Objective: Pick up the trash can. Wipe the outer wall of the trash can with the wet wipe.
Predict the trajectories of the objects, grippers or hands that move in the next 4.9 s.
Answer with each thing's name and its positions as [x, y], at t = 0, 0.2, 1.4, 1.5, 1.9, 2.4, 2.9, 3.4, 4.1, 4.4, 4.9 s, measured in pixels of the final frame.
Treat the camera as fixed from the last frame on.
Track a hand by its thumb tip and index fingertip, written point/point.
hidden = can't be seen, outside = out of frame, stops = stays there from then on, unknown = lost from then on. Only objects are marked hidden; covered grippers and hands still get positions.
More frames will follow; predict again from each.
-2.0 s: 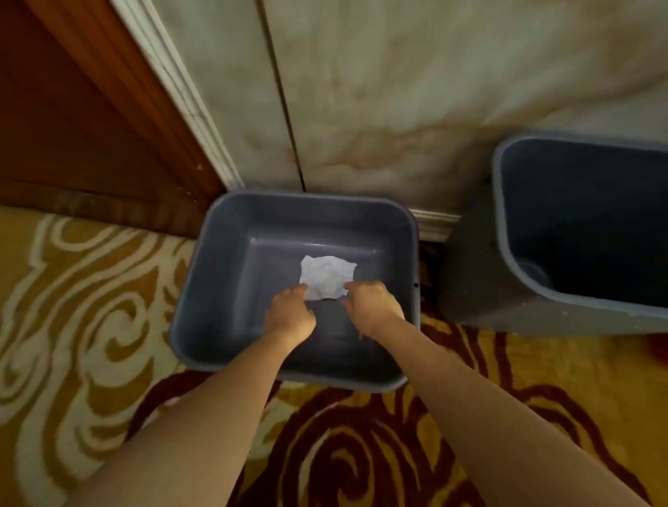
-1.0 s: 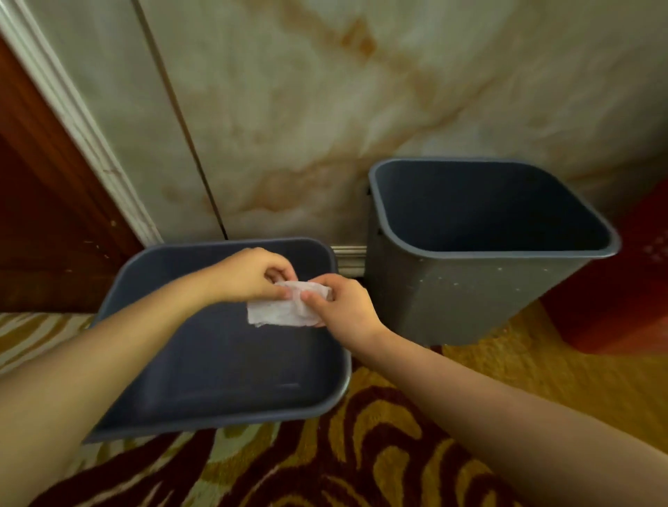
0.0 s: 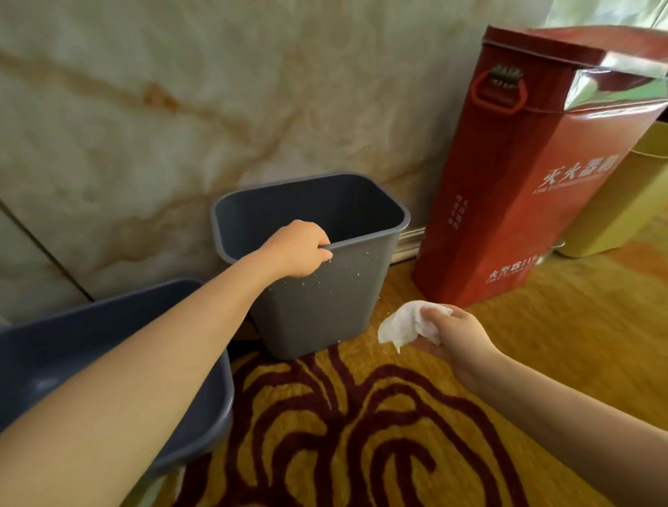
white wet wipe: [409, 323] [430, 253] [440, 300] [432, 283] [336, 244] [453, 354] [336, 291] [449, 377] [315, 308] [372, 348] [458, 407]
gray trash can: [313, 267] [320, 297] [340, 316] [337, 316] [349, 320] [350, 319] [354, 318] [346, 313] [351, 315] [346, 314] [348, 319]
left hand: [330, 251]/[314, 265] [322, 228]/[318, 243] [298, 242]/[302, 244] [297, 244]/[300, 245] [308, 252]/[315, 257] [312, 255]/[315, 258] [314, 254]/[313, 258] [315, 252]/[316, 257] [317, 250]/[317, 257] [315, 251]/[314, 255] [313, 258]/[316, 257]
right hand: [423, 326]/[399, 327] [441, 263]/[419, 260] [444, 302]/[437, 311] [437, 283]/[426, 288] [322, 273]/[324, 246] [454, 352]/[450, 341] [290, 323]/[299, 286] [424, 393]/[434, 366] [278, 345]/[288, 306] [349, 382]/[365, 349] [463, 409]/[453, 400]

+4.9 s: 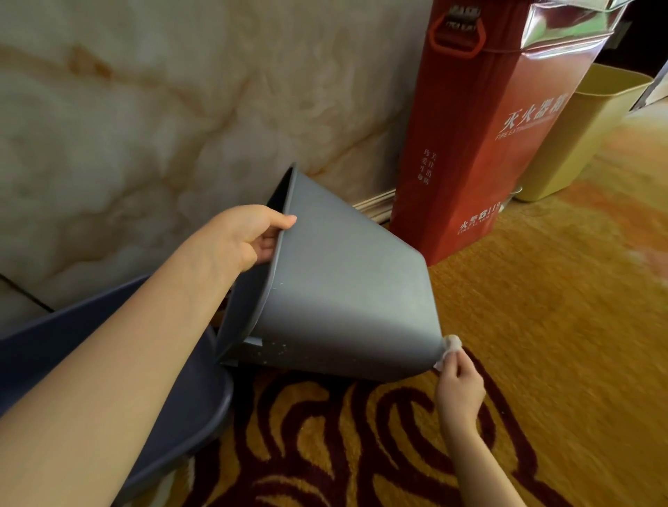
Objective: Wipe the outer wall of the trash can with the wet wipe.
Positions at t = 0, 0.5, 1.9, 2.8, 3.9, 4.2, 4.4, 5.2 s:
white wet wipe: [449, 349] [458, 330] [327, 257] [410, 209] [467, 256] [443, 233] [294, 255] [305, 228]
gray trash can: [334, 287] [339, 303] [362, 264] [353, 259] [344, 270] [348, 270] [359, 273] [350, 287]
left hand: [294, 227]/[298, 225] [304, 202]/[313, 210] [332, 190]/[347, 199] [323, 198]/[344, 207] [286, 144]/[303, 162] [271, 196]/[295, 205] [274, 194]/[301, 202] [251, 212]/[291, 224]
right hand: [454, 350]/[443, 344] [465, 329]/[447, 344] [306, 293]/[300, 264] [398, 227]/[401, 201] [470, 258]/[477, 242] [447, 244]/[451, 222] [301, 267]/[296, 249] [316, 236]/[310, 223]

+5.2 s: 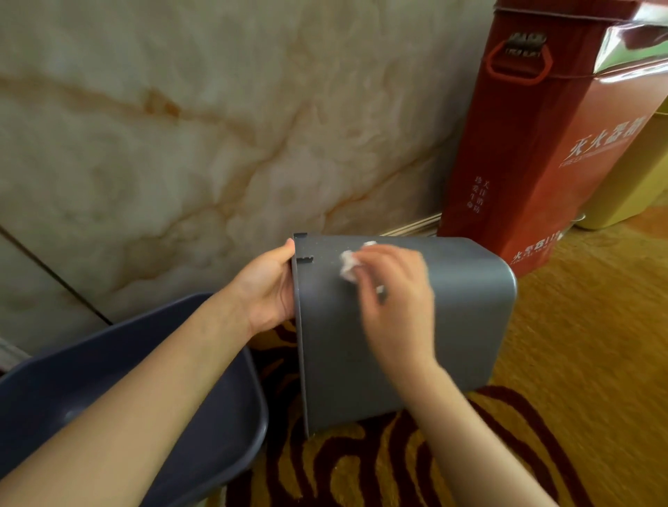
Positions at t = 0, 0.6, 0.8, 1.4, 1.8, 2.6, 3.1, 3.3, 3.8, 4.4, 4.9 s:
white wet wipe: [352, 262] [424, 269] [299, 286] [303, 315] [305, 323] [290, 324] [321, 268] [366, 268] [352, 254] [562, 287] [535, 334]
gray trash can: [395, 324] [403, 325] [407, 326] [407, 325] [407, 324] [408, 323] [407, 325] [405, 324] [398, 326] [395, 324] [405, 313]
left hand: [297, 242]/[336, 255] [305, 252]/[332, 260] [301, 255]/[327, 267] [302, 256]/[327, 265] [302, 253]/[324, 262] [303, 253]/[326, 264] [304, 253]/[329, 259] [304, 250]/[326, 255] [298, 237]/[324, 263] [311, 236]/[321, 243] [324, 220]/[337, 229]
right hand: [363, 271]/[357, 258] [422, 271]/[417, 269] [305, 288]/[299, 282] [308, 330]/[302, 319] [305, 338]/[300, 338] [298, 332]/[296, 335] [326, 279]/[321, 277] [373, 276]/[362, 275] [358, 262]/[350, 267] [568, 287]/[557, 283] [538, 352]/[538, 329]

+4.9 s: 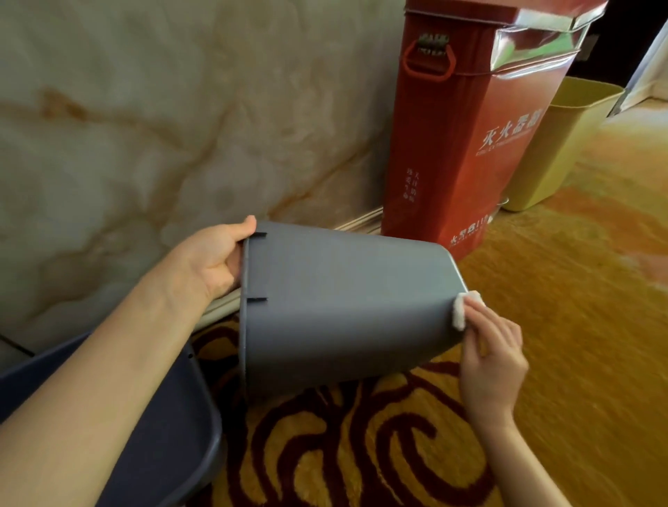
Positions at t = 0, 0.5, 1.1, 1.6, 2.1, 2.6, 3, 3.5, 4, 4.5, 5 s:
white wet wipe: [463, 308] [348, 254] [395, 250] [284, 317] [308, 244] [352, 258] [256, 352] [269, 339] [249, 275] [288, 257] [457, 316]
gray trash can: [347, 303] [336, 301] [333, 302] [335, 301] [338, 316] [340, 320] [341, 315] [344, 312] [347, 329] [352, 337] [348, 336]
left hand: [259, 220]/[272, 228] [247, 240]/[276, 242] [245, 238]/[272, 246] [241, 230]/[270, 239] [240, 236]/[278, 253] [244, 235]/[282, 257] [247, 230]/[281, 253] [245, 230]/[282, 253] [230, 235]/[290, 262] [256, 253]/[292, 267] [277, 279]/[297, 284]
right hand: [467, 324]/[465, 303] [357, 268]/[351, 247] [401, 256]/[395, 247] [288, 332]/[278, 328] [315, 253]/[309, 248] [364, 260]/[354, 259] [263, 368]/[246, 352] [283, 354]/[265, 343] [267, 277]/[248, 266] [304, 253]/[294, 275] [467, 315]/[455, 315]

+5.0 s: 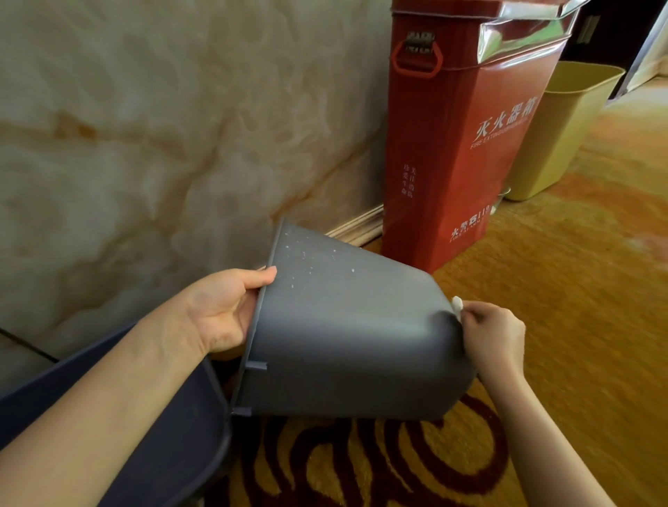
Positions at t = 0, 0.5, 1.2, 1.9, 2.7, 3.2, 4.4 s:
white wet wipe: [457, 306] [301, 273] [340, 261] [418, 281] [419, 286] [316, 276] [470, 357]
gray trash can: [350, 329] [340, 310] [328, 309] [330, 313] [328, 313] [328, 313] [336, 312]
left hand: [279, 278]/[298, 281] [282, 270]/[307, 280] [286, 259]/[312, 259] [282, 265]/[306, 259] [267, 271]/[290, 264] [272, 252]/[292, 259] [294, 239]/[310, 241]
right hand: [467, 305]/[456, 306] [309, 281]/[300, 262] [346, 263]/[338, 262] [421, 281]/[409, 292] [424, 284]/[415, 292] [327, 278]/[316, 272] [474, 348]/[470, 348]

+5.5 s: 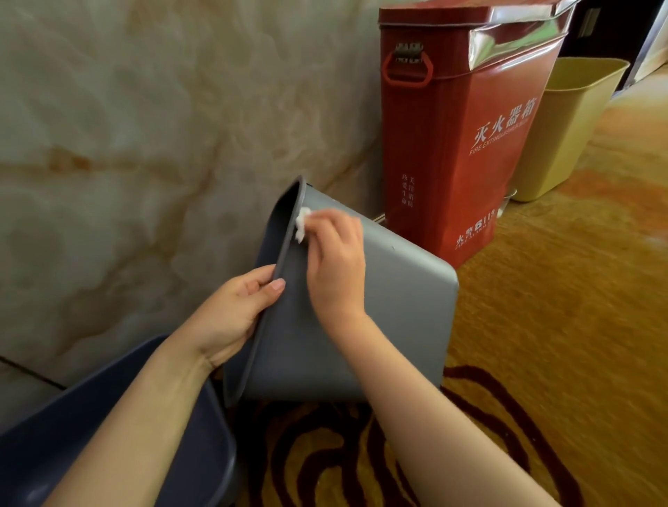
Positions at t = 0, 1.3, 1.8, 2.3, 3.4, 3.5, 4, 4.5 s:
white wet wipe: [303, 223] [279, 361] [306, 278] [303, 243] [437, 346] [429, 330] [399, 291] [438, 320]
gray trash can: [344, 303] [348, 306] [347, 308] [343, 310] [335, 319] [336, 320] [338, 326] [340, 284]
left hand: [285, 285]/[306, 271] [283, 284]/[306, 277] [288, 284]/[312, 281] [281, 286]/[308, 279] [270, 217]/[287, 219] [272, 218]/[293, 221] [276, 209]/[294, 229] [290, 244]/[313, 242]
right hand: [319, 228]/[310, 232] [279, 381]/[270, 359] [318, 280]/[309, 275] [321, 253]/[301, 242] [442, 354]/[436, 338] [433, 337]/[432, 321] [405, 298]/[401, 288] [445, 313]/[449, 310]

